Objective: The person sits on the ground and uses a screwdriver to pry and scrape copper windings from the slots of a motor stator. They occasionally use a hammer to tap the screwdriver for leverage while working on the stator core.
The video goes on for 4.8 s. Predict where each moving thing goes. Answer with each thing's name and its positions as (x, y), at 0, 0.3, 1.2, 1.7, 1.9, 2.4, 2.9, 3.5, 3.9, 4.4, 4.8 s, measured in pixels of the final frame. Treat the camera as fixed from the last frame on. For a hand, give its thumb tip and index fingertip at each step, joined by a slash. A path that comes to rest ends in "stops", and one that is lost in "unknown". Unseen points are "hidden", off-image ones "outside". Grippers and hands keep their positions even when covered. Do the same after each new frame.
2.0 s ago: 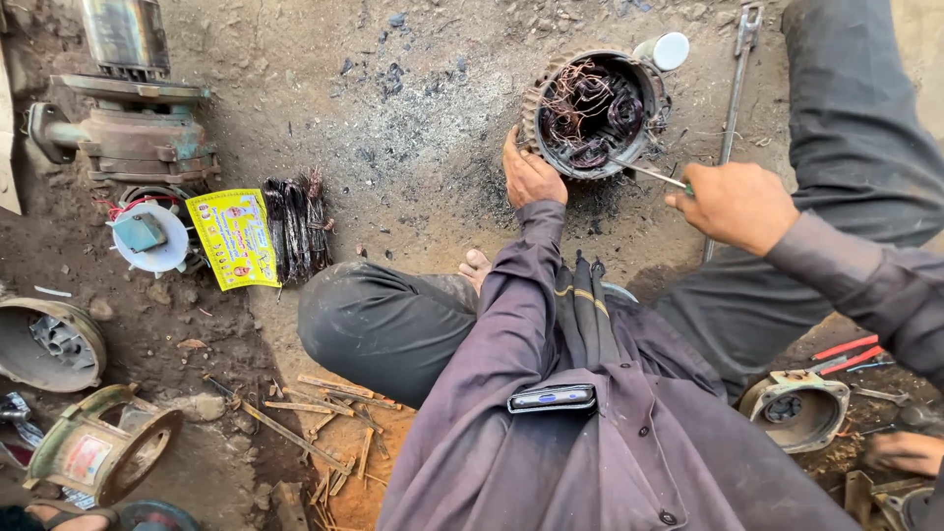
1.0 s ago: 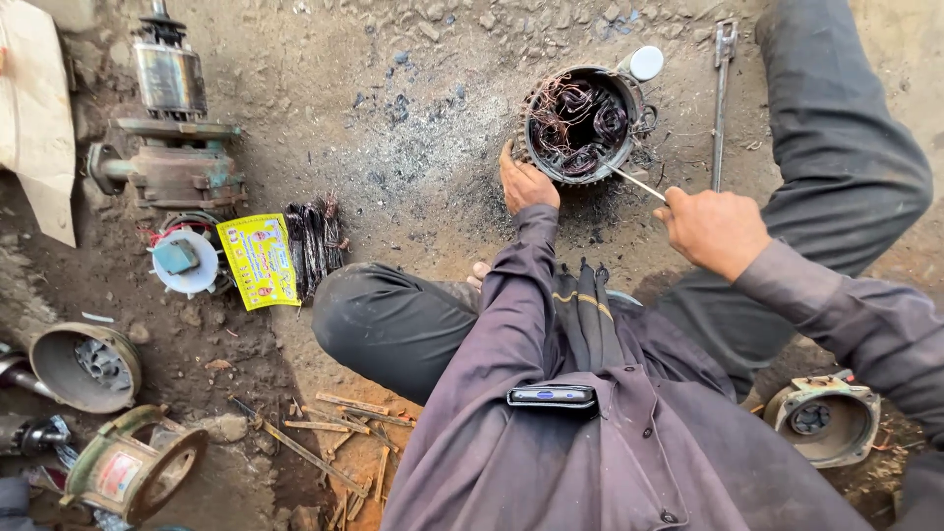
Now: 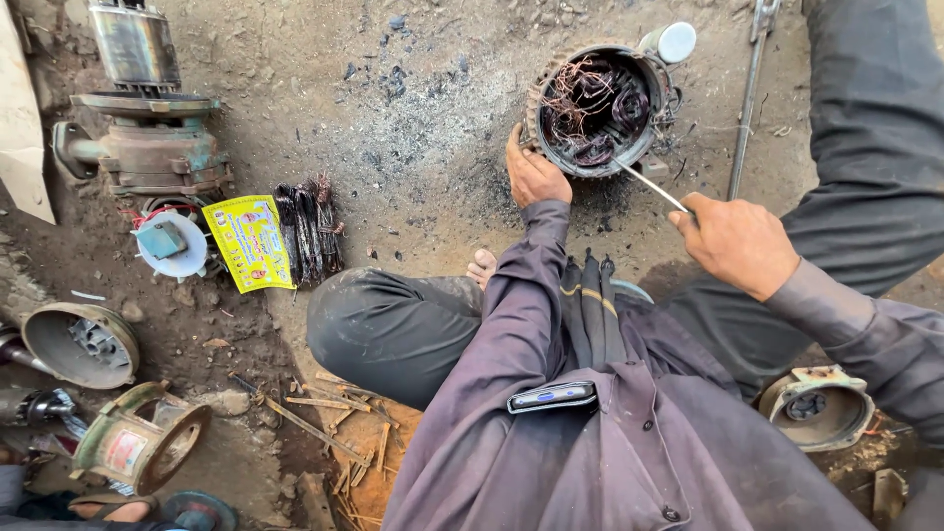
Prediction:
green-handled screwdriver: (677, 205) (678, 210) (612, 188) (664, 193) (666, 208) (653, 205) (637, 202) (624, 203) (635, 202) (633, 199) (635, 180)
left hand: (522, 144)/(508, 119) (520, 146)/(507, 121) (522, 142)/(509, 116) (523, 142)/(507, 118) (525, 140)/(507, 118) (529, 141)/(508, 121) (525, 132)/(499, 113) (557, 133)/(534, 103) (509, 132)/(473, 102) stops
right hand: (671, 219)/(692, 221) (672, 222)/(692, 225) (617, 212)/(621, 197) (667, 212)/(660, 192) (667, 219)/(664, 198) (655, 232)/(655, 203) (638, 232)/(640, 206) (606, 224)/(611, 220) (616, 216)/(622, 211) (610, 220)/(614, 214) (605, 211)/(617, 199)

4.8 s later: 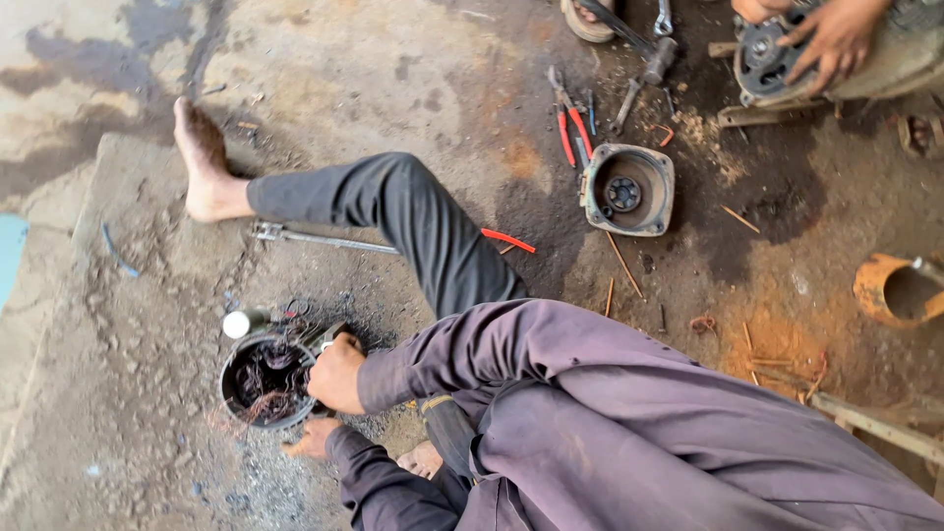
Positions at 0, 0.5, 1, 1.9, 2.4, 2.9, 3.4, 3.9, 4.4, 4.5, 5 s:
green-handled screwdriver: (325, 366) (344, 345) (358, 353) (353, 343) (354, 349) (355, 359) (356, 346) (366, 359) (350, 356) (358, 354) (360, 364)
left hand: (296, 423)/(263, 452) (300, 426)/(261, 456) (321, 412)/(285, 435) (316, 427)/(275, 444) (320, 423)/(280, 442) (327, 414)/(286, 435) (328, 411)/(286, 434) (329, 409)/(292, 429) stops
right hand: (342, 393)/(339, 379) (356, 353)/(348, 345) (369, 358)/(356, 349) (364, 349)/(362, 339) (358, 358)/(353, 346) (371, 363)/(353, 355) (368, 353)/(349, 346) (386, 374)/(366, 356) (372, 357)/(351, 353) (378, 356)/(359, 351) (388, 369)/(360, 363)

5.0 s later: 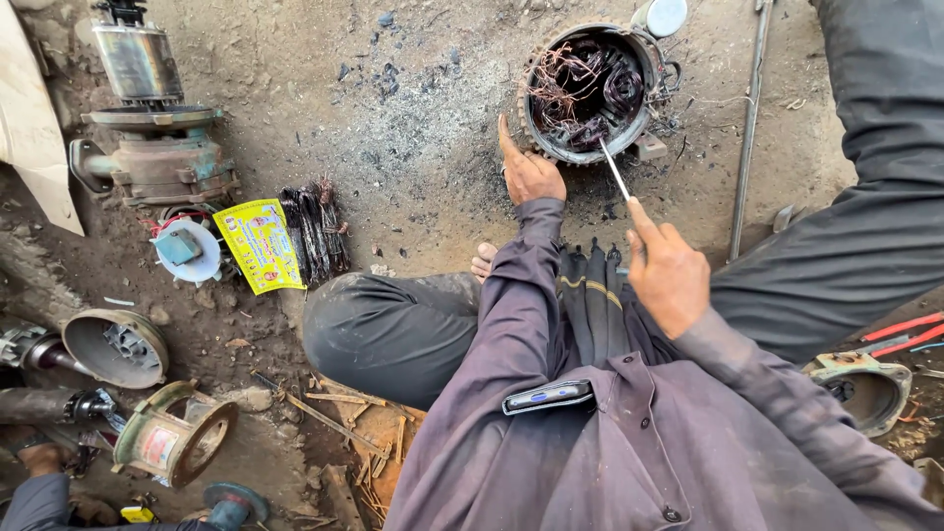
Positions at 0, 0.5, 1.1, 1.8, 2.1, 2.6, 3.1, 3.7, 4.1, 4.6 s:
green-handled screwdriver: (628, 199) (611, 192) (644, 183) (653, 178) (629, 196) (602, 149) (589, 134) (689, 134) (712, 158) (680, 175)
left hand: (523, 151)/(488, 115) (524, 139)/(482, 102) (526, 140)/(483, 99) (523, 149)/(484, 110) (526, 141)/(485, 101) (530, 148)/(493, 107) (539, 158)/(502, 112) (536, 146)/(493, 105) (534, 144)/(493, 97) (532, 146)/(494, 94)
right hand: (630, 235)/(631, 200) (607, 226)/(617, 193) (648, 211)/(646, 183) (656, 197)/(659, 176) (627, 229)/(633, 200) (596, 157)/(612, 137) (597, 96)/(592, 129) (811, 74)/(769, 110) (846, 120)/(784, 152) (771, 172)/(732, 194)

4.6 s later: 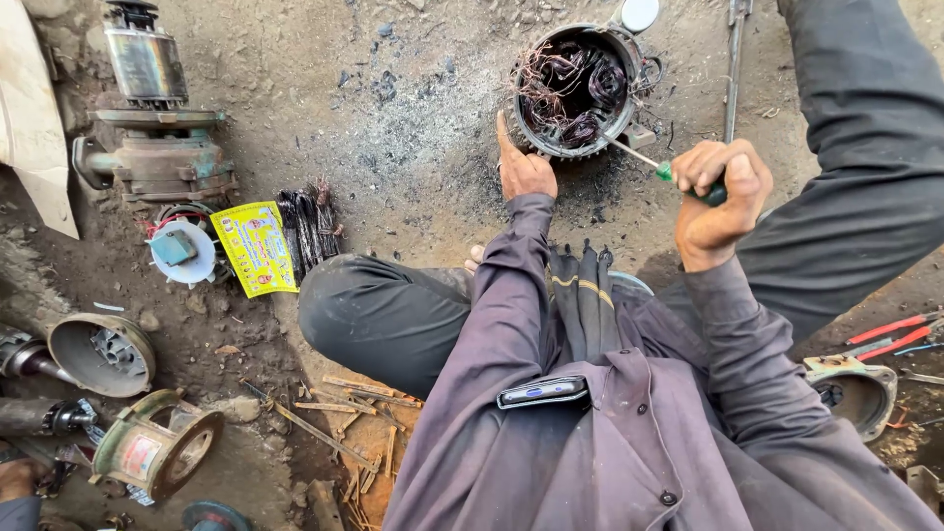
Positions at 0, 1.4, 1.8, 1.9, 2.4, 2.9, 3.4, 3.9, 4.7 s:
green-handled screwdriver: (661, 168) (642, 191) (634, 204) (628, 206) (638, 166) (685, 120) (657, 115) (656, 163) (627, 172)
left hand: (522, 152)/(486, 101) (522, 154)/(486, 106) (520, 149)/(484, 106) (521, 149)/(483, 103) (518, 145)/(476, 105) (513, 145)/(473, 109) (513, 145)/(476, 113) (512, 142)/(474, 109) (669, 177)/(641, 176)
right hand: (744, 160)/(710, 186) (637, 206)/(641, 179) (627, 213)/(633, 189) (621, 214)/(626, 192) (635, 184)/(642, 168) (684, 136)/(688, 113) (650, 129)/(664, 108) (656, 136)/(677, 130) (709, 169)/(745, 165)

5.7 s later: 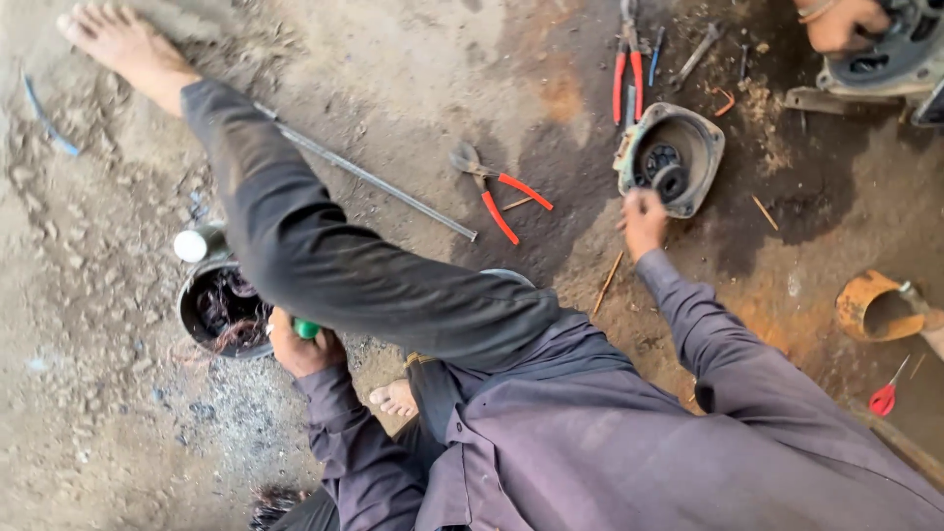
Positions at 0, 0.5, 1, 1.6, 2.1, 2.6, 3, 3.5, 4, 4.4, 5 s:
green-handled screwdriver: (295, 323) (294, 326) (293, 319) (299, 310) (304, 312) (328, 299) (291, 296) (293, 292) (326, 282) (328, 283) (335, 283)
small sledge hammer: hidden hidden hidden hidden (519, 128) (516, 143) (567, 186) (374, 265) (379, 290) (403, 286) (413, 276)
left hand: (311, 299)/(305, 300) (310, 297)/(295, 298) (309, 298)/(298, 295) (318, 286)/(310, 290) (324, 292)/(311, 282) (352, 270)/(342, 278) (308, 261)/(310, 272) (309, 254)/(306, 264) (338, 252)/(333, 259) (342, 254)/(341, 260) (357, 251)/(359, 263)
right hand: (627, 177)/(625, 179) (793, 85)/(760, 90) (746, 29)/(699, 35) (722, 30)/(680, 43) (542, 125)/(530, 110) (522, 151)/(523, 115) (564, 166)/(582, 170) (410, 246)/(417, 223) (418, 263)/(432, 244) (441, 262)/(441, 240) (449, 259)/(454, 238)

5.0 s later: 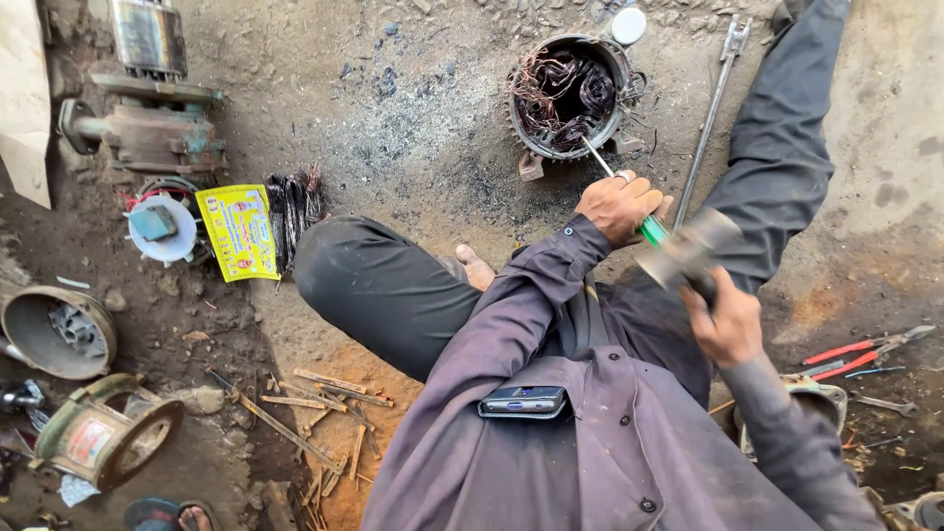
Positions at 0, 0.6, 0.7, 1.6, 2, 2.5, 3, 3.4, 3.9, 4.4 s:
green-handled screwdriver: (624, 192) (614, 193) (614, 192) (615, 180) (618, 186) (617, 185) (614, 213) (607, 193) (607, 148) hidden
small sledge hammer: (702, 276) (695, 291) (686, 275) (707, 266) (695, 164) (624, 140) stops
left hand: (665, 201)/(647, 206) (652, 202)/(631, 207) (652, 201)/(632, 205) (653, 191)/(636, 191) (556, 153)/(581, 118) (519, 109)/(540, 64) (502, 130)/(514, 84) (535, 115)/(522, 76) (544, 103)/(494, 96) (545, 112)/(495, 103)
right hand: (684, 288)/(698, 283) (683, 293)/(686, 272) (686, 291)/(689, 268) (688, 265)/(701, 249) (672, 146)/(672, 160) (636, 197)/(654, 180) (606, 222)/(620, 225) (602, 209)/(616, 180) (598, 130)/(609, 141) unknown

